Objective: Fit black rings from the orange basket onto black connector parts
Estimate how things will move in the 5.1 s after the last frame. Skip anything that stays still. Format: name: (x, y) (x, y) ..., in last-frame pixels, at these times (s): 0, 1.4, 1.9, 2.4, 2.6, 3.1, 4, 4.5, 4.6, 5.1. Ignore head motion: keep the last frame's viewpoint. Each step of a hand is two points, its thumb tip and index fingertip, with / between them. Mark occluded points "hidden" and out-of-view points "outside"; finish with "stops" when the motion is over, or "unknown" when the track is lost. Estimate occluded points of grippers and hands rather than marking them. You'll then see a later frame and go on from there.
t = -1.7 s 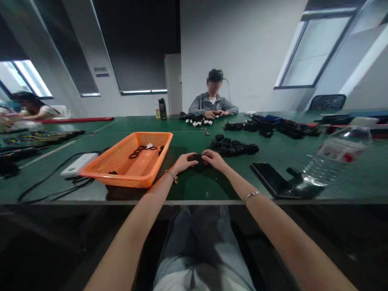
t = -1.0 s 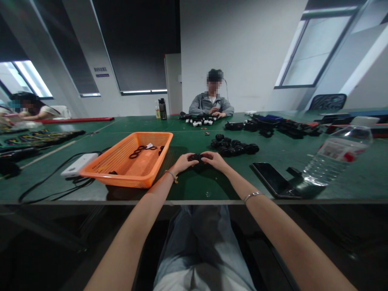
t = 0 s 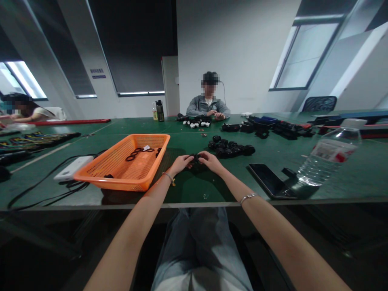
left hand: (194, 157)/(194, 161) (196, 160)/(195, 154) (199, 152)/(202, 160) (195, 152)/(197, 161) (199, 155)/(195, 157) (192, 151)/(199, 164) (199, 154)/(197, 156) (190, 152)/(195, 161) (191, 153)/(194, 160) (200, 157)/(197, 157)
right hand: (198, 159)/(197, 156) (199, 155)/(197, 155) (205, 151)/(204, 157) (205, 153)/(203, 157) (204, 154)/(204, 159) (202, 153)/(200, 155) (203, 153)/(202, 158) (201, 154)/(198, 156) (203, 152)/(199, 156) (200, 154)/(202, 159)

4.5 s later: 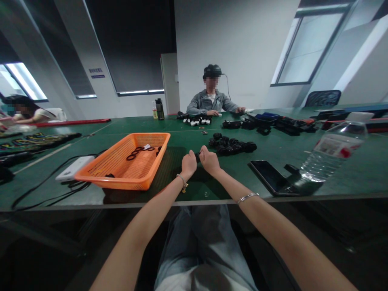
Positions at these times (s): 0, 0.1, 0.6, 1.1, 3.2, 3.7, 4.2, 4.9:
black connector part: (198, 158) (200, 157) (202, 158) (198, 159) (214, 151) (214, 151) (213, 151) (212, 148)
black connector part: hidden hidden hidden hidden (159, 151) (150, 149) (140, 146) (199, 154)
left hand: (191, 151)/(196, 159) (192, 151)/(195, 158) (201, 155)/(198, 155) unknown
right hand: (202, 152)/(199, 154) (204, 150)/(200, 154) (201, 152)/(203, 157) (201, 152)/(199, 154) (211, 153)/(212, 150) (211, 153)/(210, 150) (210, 153)/(210, 151) (199, 150)/(197, 151)

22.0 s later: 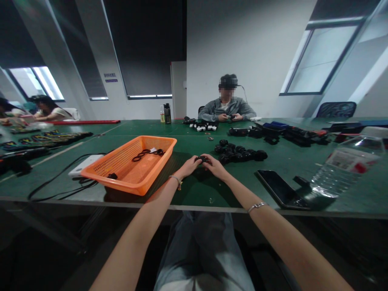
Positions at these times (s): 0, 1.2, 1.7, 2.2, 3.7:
black connector part: (202, 160) (221, 160) (218, 161) (217, 160) (218, 157)
black connector part: (112, 176) hidden hidden hidden (202, 162)
left hand: (201, 160)/(202, 161) (149, 150)/(145, 150) unknown
right hand: (202, 164)/(200, 157) (224, 162)/(222, 155) (217, 160)/(218, 154) (215, 162)/(213, 158) (203, 165)/(201, 156)

